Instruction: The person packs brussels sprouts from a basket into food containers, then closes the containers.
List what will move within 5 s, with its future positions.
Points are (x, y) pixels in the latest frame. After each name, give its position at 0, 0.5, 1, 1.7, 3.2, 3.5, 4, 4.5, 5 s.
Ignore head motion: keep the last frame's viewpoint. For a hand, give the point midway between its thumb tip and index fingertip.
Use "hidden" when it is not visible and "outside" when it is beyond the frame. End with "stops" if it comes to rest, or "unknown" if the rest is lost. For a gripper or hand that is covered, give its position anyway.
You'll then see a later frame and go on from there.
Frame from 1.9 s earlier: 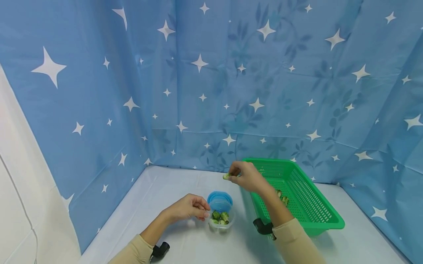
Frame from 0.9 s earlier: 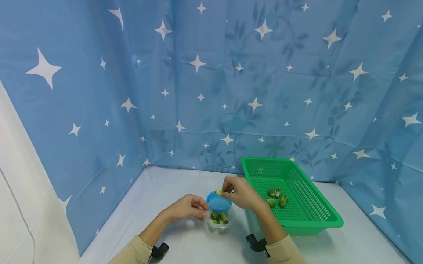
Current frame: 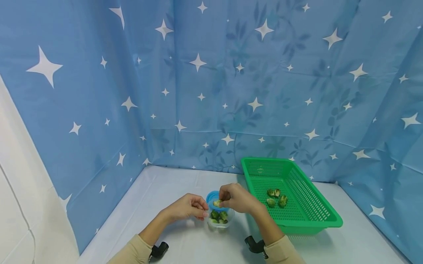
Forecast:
halved brussels sprout: (217, 203) (215, 208) (212, 212) (213, 215) stops
right hand: (222, 205) (220, 211) (217, 214) (218, 217) (216, 206) (217, 194) (226, 179) (242, 165) (257, 161)

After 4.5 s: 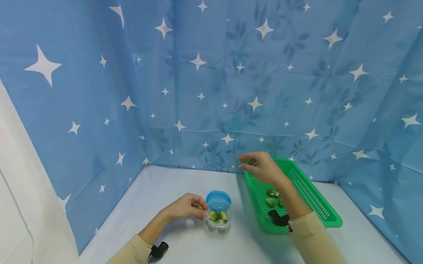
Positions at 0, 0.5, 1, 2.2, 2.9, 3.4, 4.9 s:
halved brussels sprout: (270, 202) (270, 202) (270, 202) (270, 202) (271, 202) (271, 202) (259, 185)
right hand: (242, 165) (257, 161) (263, 168) (270, 194) (272, 200) (273, 202) (261, 185)

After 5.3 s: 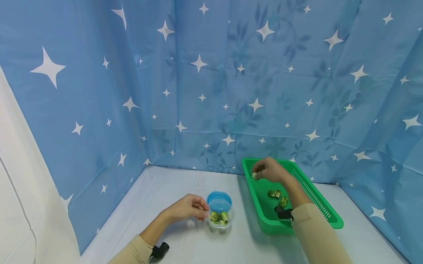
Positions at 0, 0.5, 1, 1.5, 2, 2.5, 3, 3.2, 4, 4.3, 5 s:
halved brussels sprout: (255, 175) (245, 172) (235, 176) (228, 185) (225, 192) (225, 199) (225, 204) (226, 207) (226, 216) stops
right hand: (256, 175) (246, 173) (236, 177) (229, 186) (226, 192) (225, 200) (226, 205) (226, 208) (227, 215) (226, 218) (227, 219)

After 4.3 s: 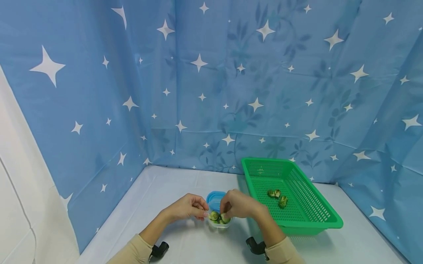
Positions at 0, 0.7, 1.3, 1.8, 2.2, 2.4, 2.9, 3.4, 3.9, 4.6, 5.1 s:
right hand: (226, 218) (227, 218) (226, 218) (224, 210) (230, 188) (236, 180) (251, 167) (259, 169) (265, 178) (270, 189) (274, 196)

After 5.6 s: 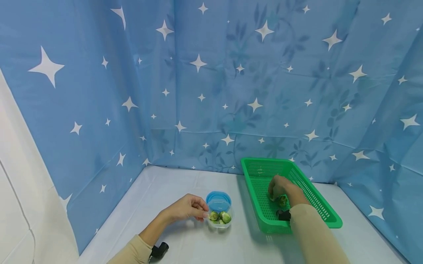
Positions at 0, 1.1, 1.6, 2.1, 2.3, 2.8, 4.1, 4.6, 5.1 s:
darker halved brussels sprout: (272, 196) (260, 180) (250, 172) (236, 173) (232, 176) (223, 183) (220, 208) (219, 217) (217, 220)
right hand: (274, 197) (263, 180) (252, 171) (238, 173) (234, 176) (225, 184) (223, 210) (223, 218) (222, 222)

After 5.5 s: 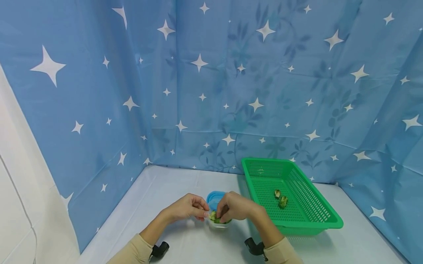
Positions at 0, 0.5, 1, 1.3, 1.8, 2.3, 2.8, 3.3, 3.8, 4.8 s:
right hand: (222, 222) (223, 222) (220, 211) (221, 199) (230, 183) (245, 169) (257, 167) (267, 167) (277, 175) (283, 190)

